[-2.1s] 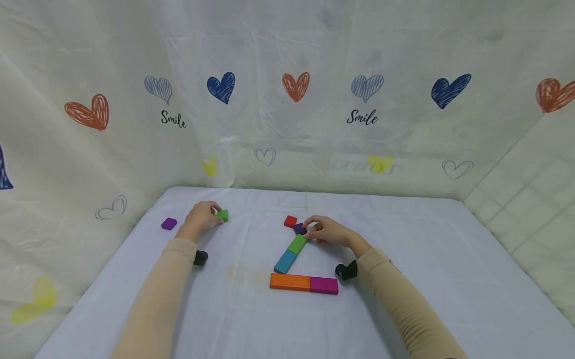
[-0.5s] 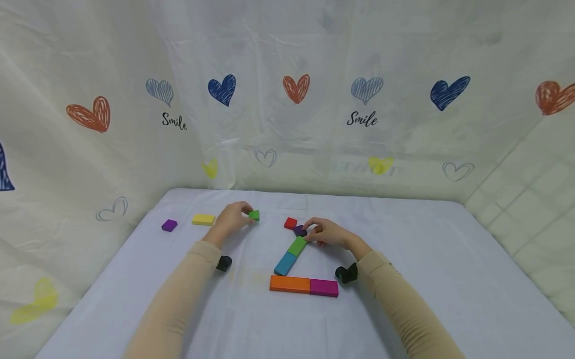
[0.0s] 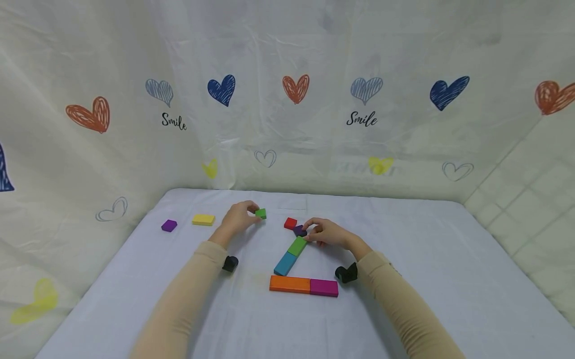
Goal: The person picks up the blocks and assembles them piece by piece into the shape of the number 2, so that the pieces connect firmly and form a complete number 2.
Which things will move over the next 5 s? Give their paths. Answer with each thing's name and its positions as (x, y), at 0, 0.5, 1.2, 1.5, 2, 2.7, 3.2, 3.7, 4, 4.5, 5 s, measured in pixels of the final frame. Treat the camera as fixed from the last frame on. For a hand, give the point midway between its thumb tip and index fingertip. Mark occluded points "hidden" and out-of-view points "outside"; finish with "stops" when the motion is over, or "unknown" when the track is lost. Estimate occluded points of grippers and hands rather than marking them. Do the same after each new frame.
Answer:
small green square block: (261, 213) (266, 215) (274, 217) (275, 218) (276, 219) stops
left hand: (267, 215) (272, 215) (280, 219) stops

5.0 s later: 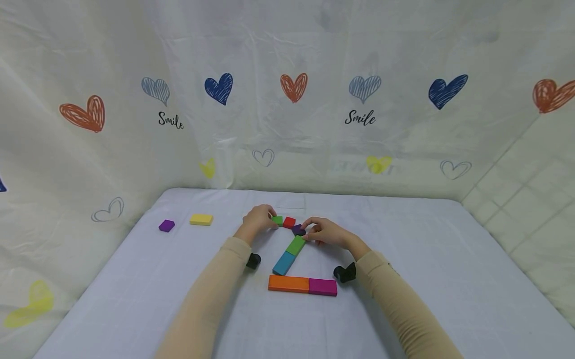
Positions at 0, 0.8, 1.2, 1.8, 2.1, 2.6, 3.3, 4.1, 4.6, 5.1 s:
left hand: (284, 223) (283, 223) (283, 222) (284, 221) (278, 215) (262, 204) (234, 203) (207, 211) (202, 218) (204, 220)

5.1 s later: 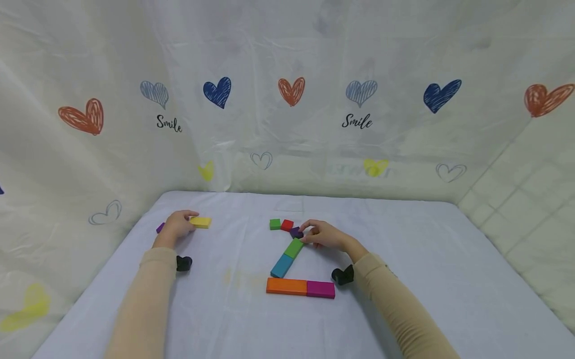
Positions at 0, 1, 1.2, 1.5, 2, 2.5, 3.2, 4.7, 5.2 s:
yellow rectangular block: (199, 221) (200, 219) (202, 216) (206, 212) (217, 208) (230, 210) (239, 212) (256, 220) (257, 225)
left hand: (202, 223) (204, 222) (206, 219) (210, 215) (222, 210) (234, 212) (244, 214) (261, 223) (262, 228)

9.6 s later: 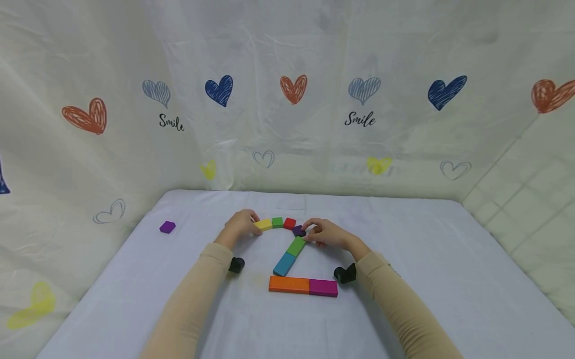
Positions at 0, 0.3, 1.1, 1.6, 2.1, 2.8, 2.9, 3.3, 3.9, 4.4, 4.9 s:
left hand: (267, 229) (267, 229) (267, 229) (267, 229) (267, 229) (265, 222) (263, 219) (259, 210) (247, 207) (223, 205) (191, 208)

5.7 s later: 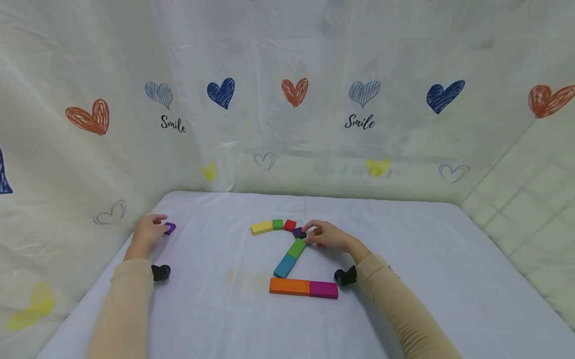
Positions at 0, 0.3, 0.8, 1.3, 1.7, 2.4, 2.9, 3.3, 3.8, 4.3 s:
small bright purple block: (169, 228) (169, 228) (170, 227) (170, 226) (170, 226) (181, 217) (190, 212) (198, 209) (211, 208) (223, 209)
left hand: (172, 223) (172, 225) (175, 228) (175, 228) (176, 228) (188, 219) (198, 211) (206, 209) (219, 208) (231, 209)

